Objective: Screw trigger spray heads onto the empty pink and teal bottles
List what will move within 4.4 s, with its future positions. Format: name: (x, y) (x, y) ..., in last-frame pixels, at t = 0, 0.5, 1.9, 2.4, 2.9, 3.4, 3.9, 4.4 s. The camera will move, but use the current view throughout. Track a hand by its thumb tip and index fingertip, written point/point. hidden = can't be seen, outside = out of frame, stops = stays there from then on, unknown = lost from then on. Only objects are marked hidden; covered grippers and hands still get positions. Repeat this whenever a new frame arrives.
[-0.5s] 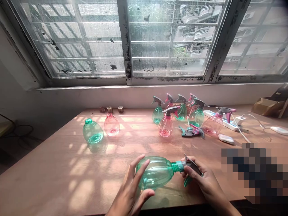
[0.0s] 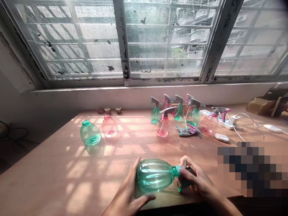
left hand: (150, 195)/(140, 158) (150, 195)/(141, 158) (149, 193)/(138, 156) (148, 191)/(139, 156) (148, 194)/(139, 157) (148, 192)/(140, 157) (148, 192)/(142, 157) (146, 190)/(142, 158)
right hand: (179, 169)/(182, 171) (175, 177)/(173, 170) (177, 178)/(173, 168) (177, 176)/(172, 170) (177, 176)/(172, 169) (177, 173)/(174, 170) stops

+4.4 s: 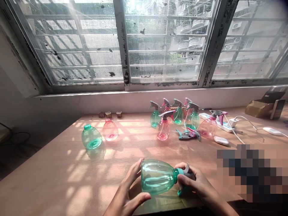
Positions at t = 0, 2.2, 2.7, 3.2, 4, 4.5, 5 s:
teal plastic bottle: (158, 177) (148, 192) (192, 124) (174, 122) (171, 125) stops
grey and teal trigger spray head: (187, 176) (184, 186) (217, 120) (178, 107) (174, 109) stops
teal plastic bottle: (92, 138) (92, 138) (92, 138) (100, 138) (139, 176) (145, 175) (150, 176)
grey and teal trigger spray head: (186, 136) (186, 136) (186, 136) (186, 136) (183, 137) (193, 156) hidden
left hand: (146, 193)/(142, 161) (133, 214)/(134, 168) (101, 149)/(89, 136) (98, 135)/(87, 133) (137, 189)/(132, 163) (139, 189)/(138, 164) (143, 190)/(145, 168)
right hand: (177, 175)/(174, 173) (181, 197)/(171, 190) (205, 121)/(210, 124) (173, 108)/(177, 109) (181, 140)/(181, 138) (199, 151)/(192, 144) unknown

